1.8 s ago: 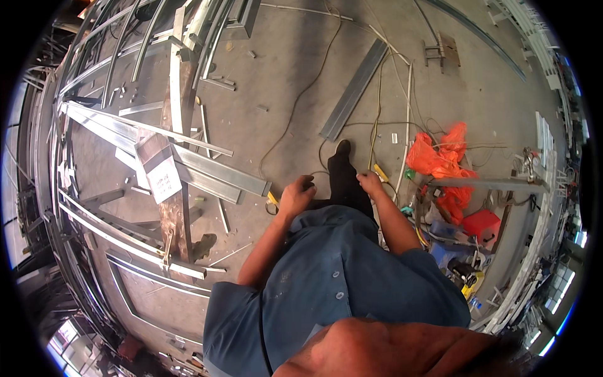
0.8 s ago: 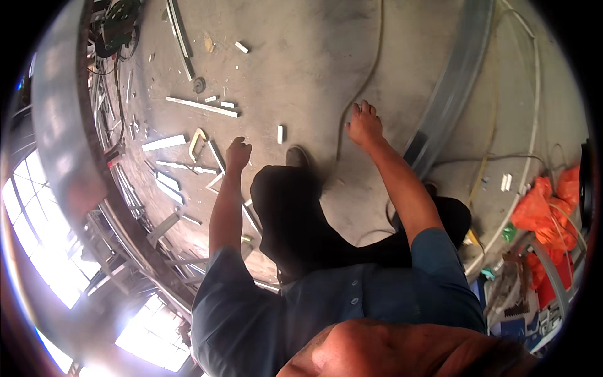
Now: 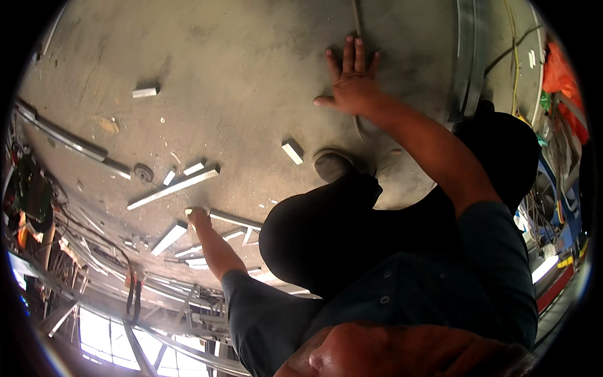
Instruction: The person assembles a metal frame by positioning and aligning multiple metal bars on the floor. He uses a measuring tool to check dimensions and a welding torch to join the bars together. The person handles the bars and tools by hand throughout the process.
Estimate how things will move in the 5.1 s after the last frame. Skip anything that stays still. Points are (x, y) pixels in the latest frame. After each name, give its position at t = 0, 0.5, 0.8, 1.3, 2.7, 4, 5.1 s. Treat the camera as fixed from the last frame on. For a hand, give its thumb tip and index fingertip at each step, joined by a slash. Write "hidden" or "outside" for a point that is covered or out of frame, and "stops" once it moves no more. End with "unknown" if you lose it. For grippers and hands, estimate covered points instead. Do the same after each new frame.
brass-colored C-clamp: (190, 213) (202, 201) (215, 184) hidden outside outside (233, 361)
left hand: (197, 207)/(197, 207) (209, 197)/(214, 199) (215, 192)/(215, 189) unknown
right hand: (319, 98)/(330, 50) (315, 102)/(321, 52) (332, 103)/(328, 54) unknown

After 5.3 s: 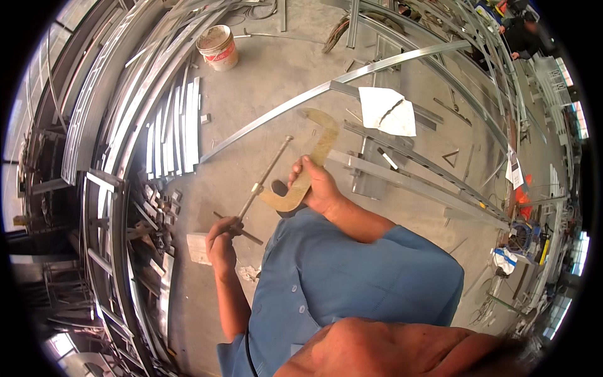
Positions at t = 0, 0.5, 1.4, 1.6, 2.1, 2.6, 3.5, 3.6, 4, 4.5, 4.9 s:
brass-colored C-clamp: (316, 160) (293, 59) outside outside outside outside outside outside outside stops
left hand: (226, 233)/(233, 217) (214, 89)/(218, 69) outside outside outside outside outside outside outside outside outside
right hand: (306, 157)/(301, 165) (292, 50)/(285, 56) outside outside outside outside outside outside outside stops

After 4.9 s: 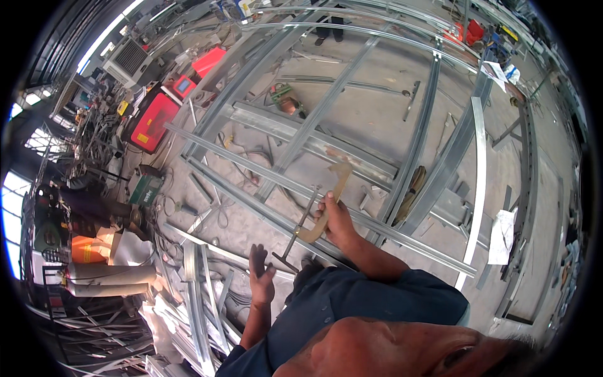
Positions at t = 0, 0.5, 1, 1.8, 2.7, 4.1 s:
brass-colored C-clamp: (332, 202) (333, 201) (330, 205) (326, 200) (330, 208) (321, 221)
left hand: (274, 268)/(262, 249) (258, 254)/(266, 251) (261, 252)/(269, 247) (256, 254)/(270, 245) (245, 269)/(270, 260) (291, 259)/(292, 259)
right hand: (328, 192)/(322, 203) (334, 190)/(326, 200) (331, 196)/(327, 205) (327, 190)/(324, 200) (335, 193)/(330, 202) (310, 216)/(315, 224)

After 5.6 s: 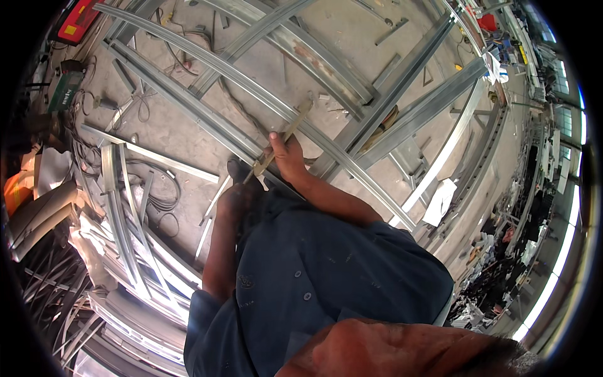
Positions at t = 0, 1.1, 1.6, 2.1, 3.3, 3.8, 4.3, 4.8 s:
left hand: (246, 193)/(246, 186) (240, 185)/(246, 183) (240, 190)/(242, 184) (237, 191)/(234, 185) (228, 176)/(244, 182) (242, 185)/(234, 174) (245, 182)/(245, 179) (249, 186)/(242, 184)

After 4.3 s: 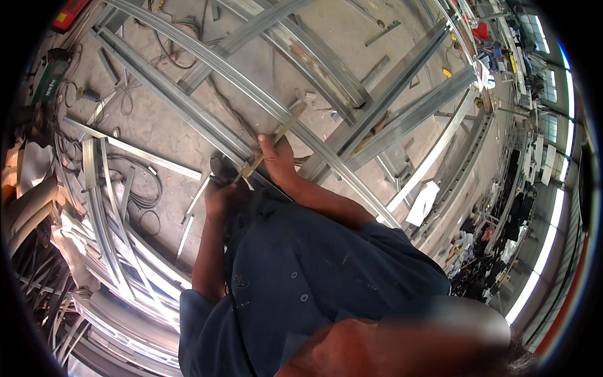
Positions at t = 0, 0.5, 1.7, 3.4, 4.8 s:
brass-colored C-clamp: (276, 138) (285, 144) (284, 139) (286, 132) (288, 132)
left hand: (234, 184)/(233, 180) (237, 188)/(230, 186) (246, 178)/(248, 185) (252, 181)/(254, 156) (225, 181)/(227, 160)
right hand: (263, 136)/(263, 137) (271, 140)/(269, 144) (279, 136)/(273, 143) (286, 141)/(302, 137) (313, 191)/(332, 184)

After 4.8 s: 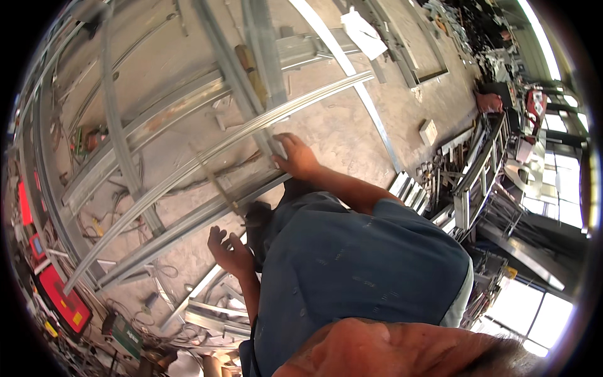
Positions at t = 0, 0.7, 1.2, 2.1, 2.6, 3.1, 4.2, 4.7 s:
welding torch with sleeved cable: (247, 64) (247, 64) (225, 78) (225, 15) (253, 41) (330, 2) (344, 8) (301, 32)
left hand: (231, 236)/(214, 228) (293, 85)/(281, 74) (232, 50)/(226, 53) (240, 30)/(222, 25) (286, 73)/(259, 64) (316, 67)/(308, 51) (299, 117)/(293, 119) (295, 108)/(285, 99)
right hand: (276, 157)/(276, 137) (368, 58)/(365, 53) (380, 102)/(379, 100) (333, 60)/(327, 61) (258, 17)/(243, 33) (339, 11)/(328, 6) (341, 26)/(337, 21) (307, 48)/(304, 44)

